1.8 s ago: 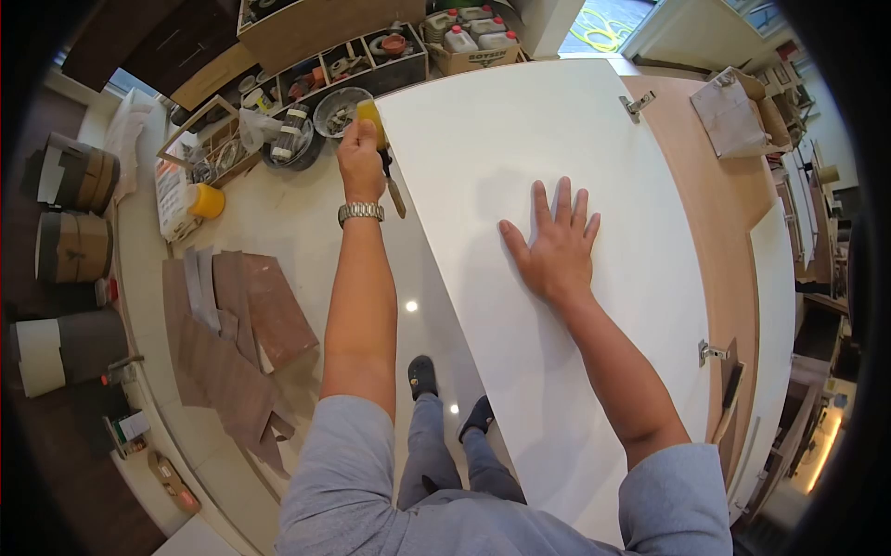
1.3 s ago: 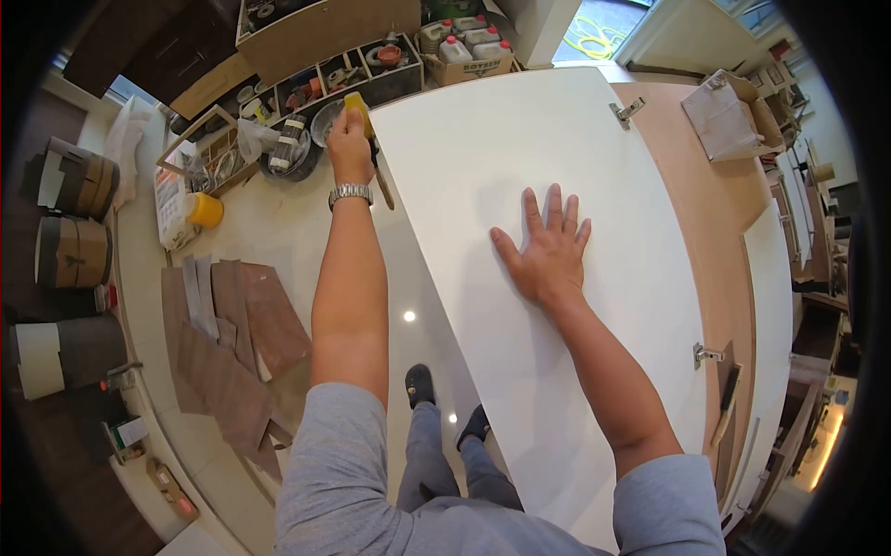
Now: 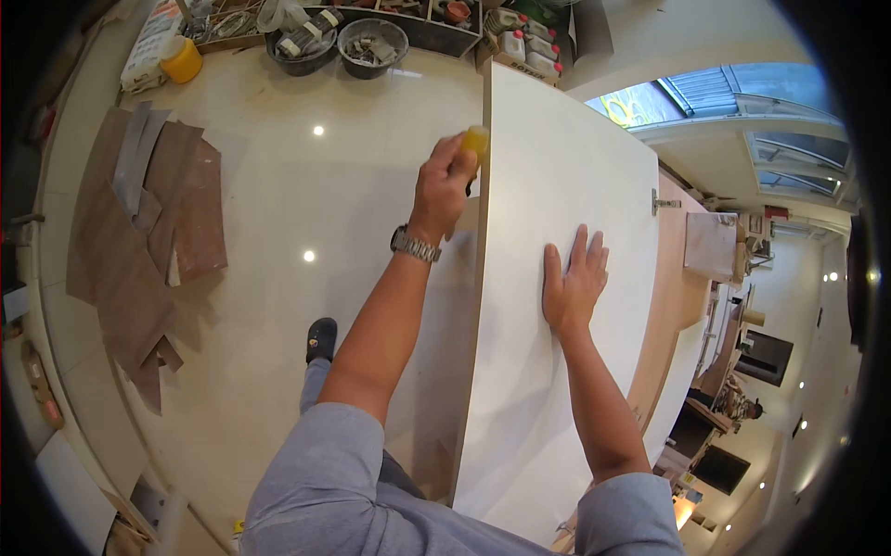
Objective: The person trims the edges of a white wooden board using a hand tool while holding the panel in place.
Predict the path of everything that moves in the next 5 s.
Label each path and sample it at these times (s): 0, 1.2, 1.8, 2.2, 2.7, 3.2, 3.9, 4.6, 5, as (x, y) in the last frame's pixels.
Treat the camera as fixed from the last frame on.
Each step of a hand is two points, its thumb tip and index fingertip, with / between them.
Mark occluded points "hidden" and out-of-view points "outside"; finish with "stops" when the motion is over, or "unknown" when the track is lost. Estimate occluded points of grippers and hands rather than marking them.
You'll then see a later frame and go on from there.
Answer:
yellow-handled chisel-like hand tool: (472, 164) (461, 323) (459, 351) (472, 161) (407, 134) (255, 266) (227, 148) (466, 58) (406, 54)
left hand: (469, 150)/(474, 137) (457, 321)/(461, 303) (460, 347)/(460, 324) (482, 126)/(481, 114) (427, 106)/(419, 115) (286, 234)/(290, 230) (257, 126)/(265, 132) (485, 34)/(499, 62) (434, 63)/(436, 69)
right hand: (548, 250)/(585, 229) (546, 250)/(585, 228) (549, 252)/(589, 232) (553, 254)/(589, 232) (557, 252)/(589, 231) (560, 255)/(589, 234) (493, 188)/(530, 179) (530, 78)/(507, 89) (532, 116)/(534, 127)

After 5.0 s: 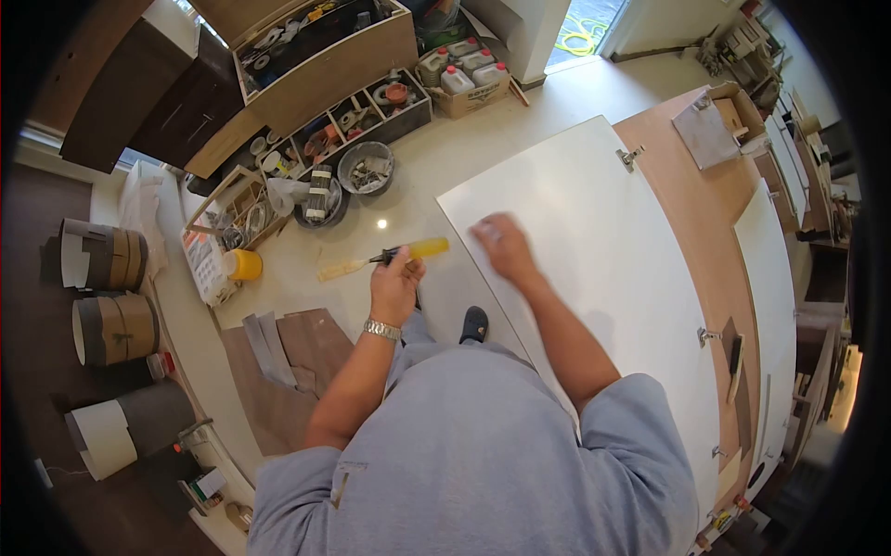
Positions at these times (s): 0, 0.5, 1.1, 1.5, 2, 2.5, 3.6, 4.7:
yellow-handled chisel-like hand tool: (388, 257) (384, 230) (384, 224) (385, 227) (389, 229) (383, 226) (393, 267) (495, 312)
left hand: (404, 250)/(408, 250) (392, 215)/(399, 216) (389, 211)/(395, 213) (388, 214)/(393, 215) (400, 214)/(405, 213) (395, 210)/(400, 211) (411, 267)/(412, 270) (480, 326)/(492, 310)
right hand: (475, 229)/(484, 224) (546, 216)/(569, 197) (547, 216)/(569, 196) (546, 216)/(568, 197) (545, 215)/(567, 195) (546, 215)/(568, 197) (478, 255)/(514, 225) (548, 399)/(560, 387)

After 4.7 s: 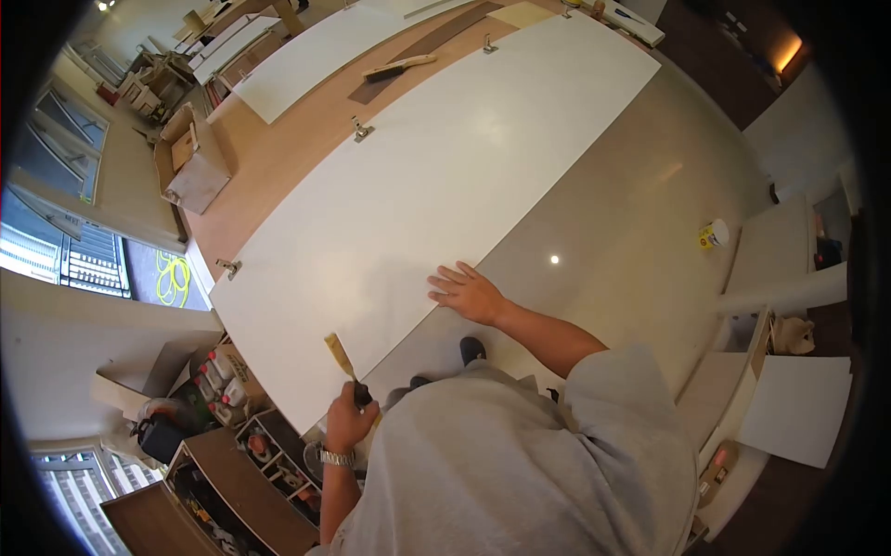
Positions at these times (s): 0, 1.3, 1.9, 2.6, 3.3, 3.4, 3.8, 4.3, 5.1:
yellow-handled chisel-like hand tool: (361, 392) (457, 400) (424, 434) (396, 441) (387, 428) (386, 426) (376, 422) (343, 411) (369, 423)
left hand: (375, 403)/(361, 394) (324, 416)/(326, 392) (330, 396)/(332, 368) unknown
right hand: (445, 304)/(431, 295) (453, 392)/(453, 389) (414, 423)/(423, 425) (389, 425)/(393, 426) (374, 420)/(386, 419) (372, 420)/(385, 418) (363, 421)/(367, 415) (346, 420)/(345, 398) (361, 424)/(366, 414)

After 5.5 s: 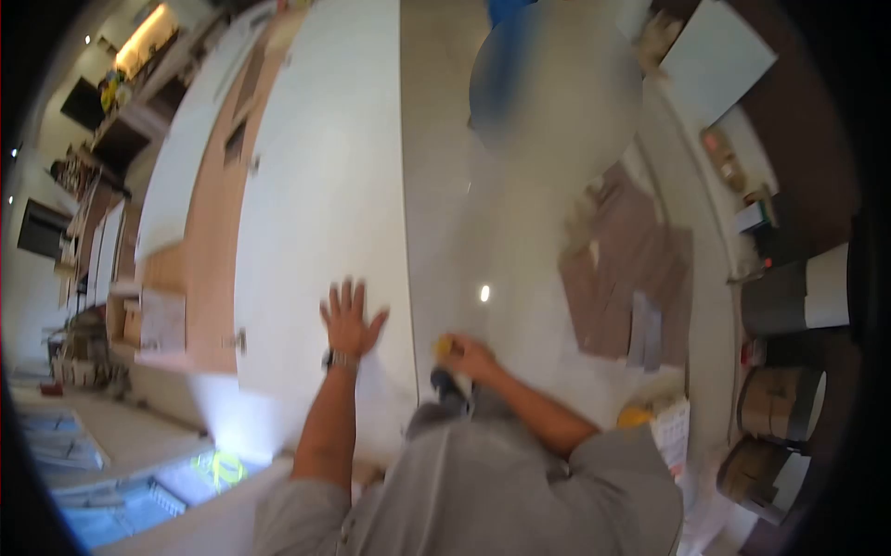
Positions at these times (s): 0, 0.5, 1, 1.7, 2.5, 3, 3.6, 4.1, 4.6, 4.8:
yellow-handled chisel-like hand tool: (448, 350) (422, 356) (417, 282) (418, 310) (441, 405) (431, 397) (418, 330) (416, 308) (420, 358) (414, 268)
right hand: (438, 357)/(441, 338) (421, 344)/(419, 327) (418, 272)/(418, 261) (422, 293)/(416, 283) (441, 402)/(437, 392) (437, 390)/(430, 379) (419, 321)/(415, 311) (418, 303)/(415, 293) (421, 359)/(419, 348) (416, 261)/(414, 254)

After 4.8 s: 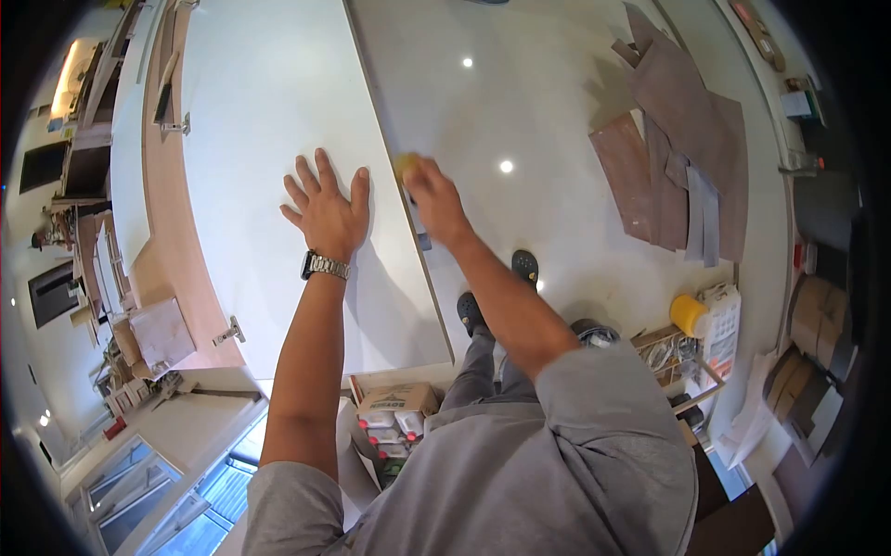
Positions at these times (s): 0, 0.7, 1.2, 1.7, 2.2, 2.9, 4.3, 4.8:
yellow-handled chisel-like hand tool: (408, 182) (388, 118) (387, 122) (382, 101) (373, 69) (363, 35) outside outside
right hand: (407, 172)/(404, 162) (382, 93)/(375, 89) (383, 86)/(373, 88) (378, 90)/(375, 91) (367, 67)/(370, 56) (357, 34)/(357, 30) outside outside

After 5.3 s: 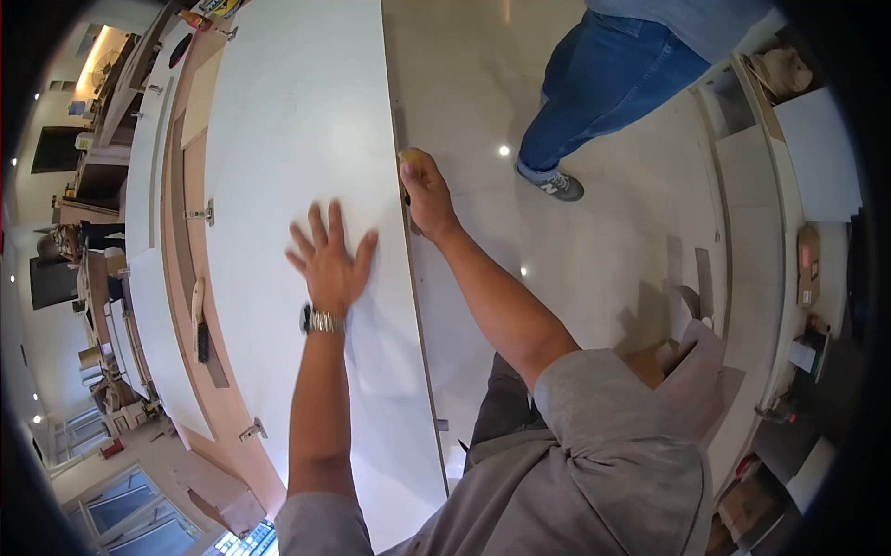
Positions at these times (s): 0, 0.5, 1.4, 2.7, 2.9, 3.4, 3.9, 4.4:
yellow-handled chisel-like hand tool: (406, 181) (408, 188) (404, 151) (387, 13) (387, 13) outside outside outside
left hand: (373, 235)/(331, 202) (372, 167)/(333, 139) (354, 87)/(322, 68) (357, 79)/(322, 64) (353, 57)/(327, 39) outside unknown
right hand: (404, 169)/(400, 163) (403, 182)/(401, 177) (400, 144)/(397, 139) outside/(380, 0) outside/(384, 3) outside outside outside

